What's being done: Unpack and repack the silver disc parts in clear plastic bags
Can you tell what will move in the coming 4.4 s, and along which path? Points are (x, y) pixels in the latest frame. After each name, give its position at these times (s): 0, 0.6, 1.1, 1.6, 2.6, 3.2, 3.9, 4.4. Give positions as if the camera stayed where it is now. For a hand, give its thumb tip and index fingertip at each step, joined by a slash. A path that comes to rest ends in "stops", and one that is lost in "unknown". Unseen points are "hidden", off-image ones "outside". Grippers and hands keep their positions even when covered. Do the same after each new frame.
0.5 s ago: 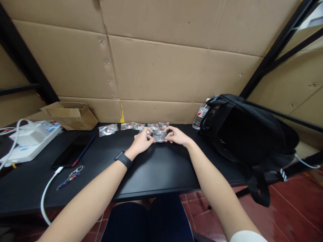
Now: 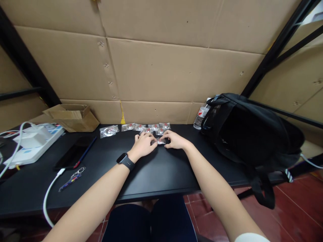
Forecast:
clear plastic bag: (161, 141) (154, 144) (132, 133) (132, 133) (132, 133) (132, 133) (132, 133) hidden
silver disc with red center: (161, 141) (154, 144) (132, 133) stops
left hand: (156, 143)/(156, 143) (149, 142)/(149, 143) (128, 132)/(124, 131) (133, 142)/(124, 134) (130, 143)/(121, 137) (127, 140)/(121, 129) (132, 137)/(132, 132) (132, 132)/(133, 131)
right hand: (166, 146)/(160, 140) (161, 140)/(159, 138) (168, 140)/(167, 139) (168, 140)/(172, 133) (171, 142)/(175, 136) (173, 137)/(175, 133) (175, 130)/(176, 126) (164, 137)/(160, 131)

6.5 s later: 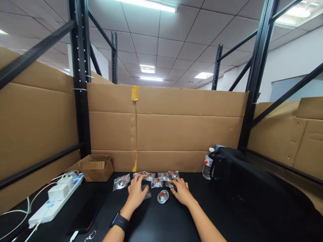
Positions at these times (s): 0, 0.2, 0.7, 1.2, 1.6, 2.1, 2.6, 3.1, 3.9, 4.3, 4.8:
clear plastic bag: (146, 192) (145, 192) (143, 190) (143, 190) (145, 190) (152, 201) (161, 188) (162, 186) (161, 188) stops
silver disc with red center: (163, 196) (163, 196) (164, 194) (162, 191) (164, 194) (167, 191) (165, 198) (162, 192) stops
clear plastic bag: (170, 185) (171, 181) (178, 180) (164, 195) (164, 194) (164, 199) (164, 204) (164, 201) stops
silver disc with red center: (170, 185) (171, 181) (178, 183) stops
silver disc in clear bag: (122, 182) (122, 182) (122, 182) (122, 182) (122, 182) (122, 182) (122, 179) (146, 194) (153, 201) (151, 204) (151, 204)
left hand: (145, 186)/(147, 177) (155, 190)/(158, 186) (164, 201)/(167, 194) (161, 189)/(158, 179) (140, 187)/(140, 187) (149, 197)/(148, 180) (132, 179)/(131, 172) (146, 198)/(148, 190) (162, 193)/(160, 188) (161, 187)/(161, 185) (159, 187)/(161, 184)
right hand: (173, 189)/(169, 183) (176, 183)/(172, 182) (181, 173)/(179, 176) (170, 184)/(166, 178) (167, 191)/(164, 186) (161, 198)/(160, 184) (165, 193)/(162, 182) (166, 192)/(164, 181) (166, 182)/(167, 181) (163, 189)/(167, 182) (164, 188)/(166, 183)

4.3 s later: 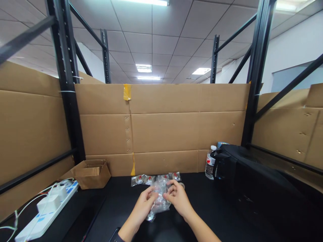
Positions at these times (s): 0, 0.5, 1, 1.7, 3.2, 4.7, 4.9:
clear plastic bag: (160, 191) (158, 193) (150, 185) (131, 182) (117, 182) stops
clear plastic bag: (138, 179) (138, 179) (138, 179) (138, 179) (136, 180) (163, 199) (164, 197)
silver disc with red center: (139, 179) (139, 179) (139, 179) (139, 179) (137, 181) (163, 202) (164, 199)
left hand: (160, 193)/(160, 189) (158, 193)/(160, 189) (149, 188)/(152, 185) (125, 182)/(119, 182) (135, 188)/(134, 180) (162, 193)/(163, 189) (160, 191)/(162, 188)
right hand: (163, 194)/(167, 186) (164, 194)/(166, 187) (165, 198)/(165, 185) (164, 202)/(162, 188) (163, 204)/(161, 194) (165, 192)/(164, 193) (168, 186)/(165, 187)

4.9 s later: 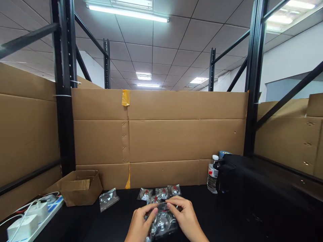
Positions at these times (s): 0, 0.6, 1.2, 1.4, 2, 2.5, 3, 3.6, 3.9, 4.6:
clear plastic bag: (163, 219) (165, 222) (164, 221) (161, 210) (141, 190) (111, 192) (109, 198) stops
clear plastic bag: (145, 194) (145, 194) (145, 194) (145, 194) (145, 194) (145, 194) (141, 195) (132, 195) (148, 207) (161, 222)
silver disc with red center: (145, 194) (145, 194) (145, 194) (145, 194) (145, 194) (145, 194) (141, 195) (132, 195) (147, 207) (161, 223)
left hand: (159, 210)/(160, 207) (162, 214)/(166, 208) (159, 208)/(163, 207) (159, 209)/(160, 205) (134, 193)/(129, 196) (112, 193)/(107, 189) (139, 210)/(142, 198) (133, 198)/(132, 193) (145, 197)/(149, 197) (161, 216)/(161, 210)
right hand: (167, 204)/(164, 205) (169, 203)/(165, 204) (168, 202)/(164, 206) (169, 202)/(164, 204) (170, 209)/(168, 195) (166, 214)/(162, 211) (165, 220)/(160, 214) (165, 221)/(159, 214) (164, 213)/(163, 197) (167, 210)/(167, 214)

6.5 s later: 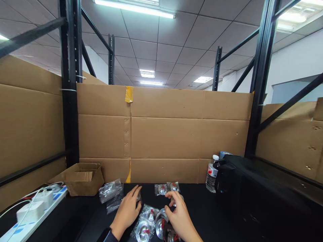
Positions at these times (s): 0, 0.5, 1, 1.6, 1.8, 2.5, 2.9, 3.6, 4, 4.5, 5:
clear plastic bag: (138, 197) (137, 190) (161, 210) (162, 213) (161, 205) (158, 199) (116, 188) (110, 188) stops
silver disc with red center: (138, 197) (136, 192) (162, 214) (162, 216) (162, 214) (153, 215) hidden hidden hidden hidden hidden
clear plastic bag: (161, 190) (161, 190) (161, 190) (161, 190) (161, 190) (161, 190) (159, 190) (158, 191) (158, 205) (160, 211) (162, 209)
silver disc with red center: (162, 190) (162, 190) (162, 190) (162, 190) (162, 190) (162, 190) (160, 190) (160, 192) (158, 206) (161, 216) (162, 213)
left hand: (139, 201)/(141, 189) (138, 191)/(141, 188) (159, 204)/(162, 205) (160, 205)/(161, 207) (156, 200)/(159, 200) (153, 196)/(153, 192) (113, 192)/(116, 191) (146, 195)/(146, 182) (159, 210)/(160, 201) (158, 210)/(160, 204) (159, 203)/(162, 203)
right hand: (169, 209)/(165, 199) (168, 208)/(164, 198) (167, 203)/(164, 207) (167, 203)/(166, 194) (168, 200)/(167, 203) (163, 202)/(161, 206) (165, 192)/(161, 186) (161, 190)/(156, 190) (163, 202)/(162, 201) (164, 200)/(160, 202) (167, 197)/(163, 199)

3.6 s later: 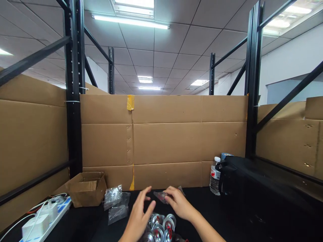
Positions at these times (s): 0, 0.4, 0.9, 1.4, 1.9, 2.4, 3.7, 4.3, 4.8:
clear plastic bag: (162, 196) (163, 211) (165, 217) (167, 214) (157, 200) (124, 196) stops
silver disc with red center: (165, 197) (163, 212) (167, 222) (168, 219) (158, 223) (158, 223) hidden hidden hidden
clear plastic bag: (177, 191) (177, 191) (177, 191) (177, 191) (177, 191) (176, 194) (172, 199) (165, 208) (167, 206)
silver disc with red center: (177, 191) (177, 191) (177, 191) (177, 191) (177, 191) (177, 194) (172, 198) (165, 208) (167, 207)
left hand: (151, 201)/(150, 188) (165, 216)/(165, 207) (163, 216)/(164, 210) (164, 209)/(167, 209) (150, 197)/(151, 192) (117, 194)/(116, 188) (164, 228)/(167, 218) (164, 208)/(166, 207) (161, 207)/(162, 202)
right hand: (165, 195)/(160, 196) (168, 208)/(167, 207) (169, 206)/(165, 207) (171, 202)/(168, 205) (172, 203)/(170, 197) (180, 203)/(174, 194) (175, 193)/(174, 194) (169, 203)/(167, 202) (172, 199)/(169, 196)

